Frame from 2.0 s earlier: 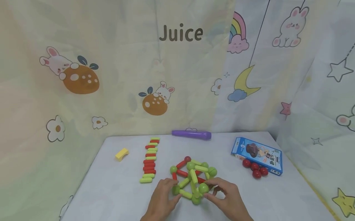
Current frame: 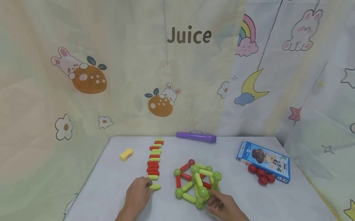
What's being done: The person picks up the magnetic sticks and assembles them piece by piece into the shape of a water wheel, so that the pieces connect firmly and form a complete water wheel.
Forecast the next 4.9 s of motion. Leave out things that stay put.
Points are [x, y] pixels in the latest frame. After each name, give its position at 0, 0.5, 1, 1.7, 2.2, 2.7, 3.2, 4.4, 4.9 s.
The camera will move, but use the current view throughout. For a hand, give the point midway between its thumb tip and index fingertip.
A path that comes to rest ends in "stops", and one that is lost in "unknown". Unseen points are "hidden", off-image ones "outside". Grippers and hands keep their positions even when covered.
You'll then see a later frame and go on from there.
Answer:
green magnetic ball: [204, 192] [204, 192] [204, 192] [204, 192] [204, 192] [204, 192] [204, 192] [219, 173] [219, 172]
light green magnetic stick: [155, 187] [187, 176] [188, 174] [187, 175] [187, 175] [187, 175] [187, 175] [201, 178] [201, 178]
light green magnetic stick: [153, 177] [153, 177] [153, 177] [152, 178] [167, 190] [179, 188] [180, 188] [205, 193] [205, 196]
left hand: [154, 189] [186, 179] [187, 177] [150, 182] [167, 194] [181, 193] [182, 192] [194, 202] [184, 196]
right hand: [208, 202] [208, 203] [208, 203] [208, 203] [208, 203] [208, 203] [208, 203] [228, 180] [264, 182]

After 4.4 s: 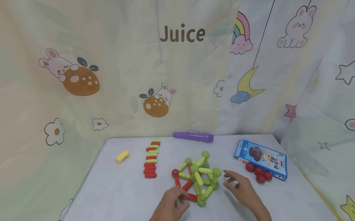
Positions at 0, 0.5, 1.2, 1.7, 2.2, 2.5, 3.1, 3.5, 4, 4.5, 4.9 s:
red magnetic ball: [260, 179] [260, 178] [256, 181] [204, 192] stops
red magnetic stick: [150, 176] [150, 176] [150, 176] [150, 176] [150, 176] [150, 176] [150, 175] [154, 178] [168, 179] [186, 175] [187, 175]
left hand: [192, 203] [182, 198] [183, 198] [183, 198] [183, 199] [183, 198] [150, 178] [154, 184] [167, 184] [186, 178] [185, 178]
right hand: [226, 180] [261, 180] [257, 186] [205, 194] [203, 192] [203, 192] [215, 197] [212, 197] [207, 199] stops

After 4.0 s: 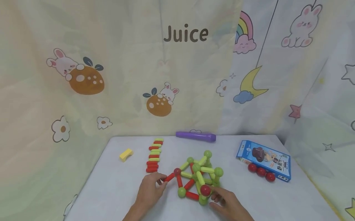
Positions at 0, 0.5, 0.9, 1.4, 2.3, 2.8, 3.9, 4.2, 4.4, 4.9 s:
red magnetic stick: [170, 177] [188, 174] stops
red magnetic stick: [151, 170] [151, 170] [151, 170] [151, 170] [153, 170] [153, 178] [181, 185] stops
left hand: [169, 182] [188, 176] [187, 176] [172, 188] [154, 177] [153, 180] [185, 190] [185, 190] [185, 190] [185, 187]
right hand: [209, 198] [209, 199] [209, 198] [213, 198] [215, 196] [215, 196] [216, 197] [237, 186] [262, 177] [271, 181]

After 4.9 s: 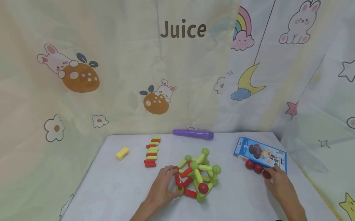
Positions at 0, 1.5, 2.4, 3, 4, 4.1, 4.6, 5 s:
green magnetic ball: [216, 169] [216, 169] [216, 169] [214, 161] [215, 172] stops
light green magnetic stick: [199, 176] [199, 176] [199, 176] [201, 172] [195, 169] stops
light green magnetic stick: [202, 195] hidden hidden [207, 188] [193, 187] stops
red magnetic ball: [204, 188] [204, 188] [204, 188] [208, 182] [194, 180] stops
red magnetic stick: [186, 173] [186, 173] [186, 173] [189, 172] [186, 162] stops
red magnetic stick: [180, 185] hidden hidden hidden [177, 172] stops
red magnetic ball: [267, 174] [190, 187] [189, 187] [183, 182] [176, 165] stops
red magnetic stick: [150, 165] [150, 165] [150, 165] [150, 165] [150, 165] [151, 165] [157, 169] [170, 175]
left hand: [183, 185] [187, 191] [187, 191] [186, 188] [148, 167] [148, 169] [157, 173] [169, 175]
right hand: [268, 178] [190, 190] [190, 190] [222, 170] [214, 182] stops

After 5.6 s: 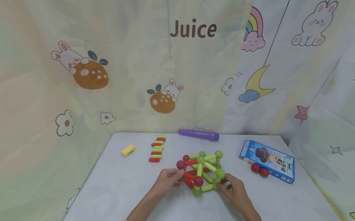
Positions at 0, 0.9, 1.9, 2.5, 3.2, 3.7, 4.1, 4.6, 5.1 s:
green magnetic ball: [220, 174] [220, 174] [217, 178] [212, 180] stops
light green magnetic stick: [197, 188] [197, 188] [192, 184] [190, 182] [189, 182] [189, 182] [189, 182] hidden hidden
red magnetic ball: [199, 181] [199, 181] [192, 178] [189, 175] stops
red magnetic ball: [181, 165] [181, 165] [181, 159] [182, 156] stops
red magnetic stick: [189, 176] [190, 173] [186, 168] [185, 165] stops
red magnetic stick: [154, 160] [154, 160] [154, 160] [154, 160] [156, 161] [169, 169] [179, 173] [193, 175] [200, 178]
left hand: [187, 174] [184, 165] [185, 164] [178, 160] [153, 164] [166, 168] [176, 170] [191, 175] [199, 177]
right hand: [218, 184] [219, 184] [215, 189] [212, 191] stops

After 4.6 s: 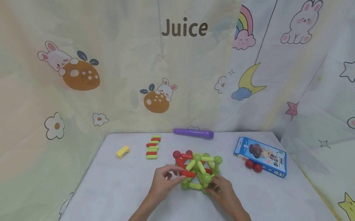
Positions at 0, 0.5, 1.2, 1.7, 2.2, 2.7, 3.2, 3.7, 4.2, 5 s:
magnetic stick and ball wheel assembly: [197, 170] [197, 170] [197, 170] [196, 170] [193, 169] [187, 170] stops
green magnetic ball: [206, 178] [206, 178] [206, 178] [205, 178] [198, 180] [185, 179] stops
light green magnetic stick: [191, 165] [191, 165] [191, 165] [189, 165] [185, 164] [177, 162] stops
light green magnetic stick: hidden hidden hidden hidden [177, 178] [168, 173] [168, 173] hidden hidden hidden
red magnetic ball: [183, 173] [183, 174] [183, 174] [182, 173] [176, 171] [167, 165] stops
red magnetic stick: [187, 156] [187, 156] [187, 156] [186, 156] [183, 155] [179, 153] stops
red magnetic ball: [177, 155] [177, 155] [177, 155] [176, 154] [174, 152] [172, 147] stops
red magnetic stick: [180, 163] [180, 163] hidden hidden [175, 161] [169, 156] stops
red magnetic stick: [188, 174] [195, 176] [195, 176] [193, 175] [187, 175] [175, 171] [176, 173] [176, 173] hidden hidden
light green magnetic stick: [151, 157] [151, 157] [151, 157] [151, 157] [151, 157] [152, 158] [153, 160] [177, 168] [195, 176] [195, 176]
left hand: [186, 174] [194, 175] [193, 176] [187, 170] [147, 160] [148, 161] [152, 163] [175, 171] [194, 180] [191, 174]
right hand: [207, 190] [206, 190] [206, 190] [205, 190] [198, 195] [197, 195] [205, 183] stops

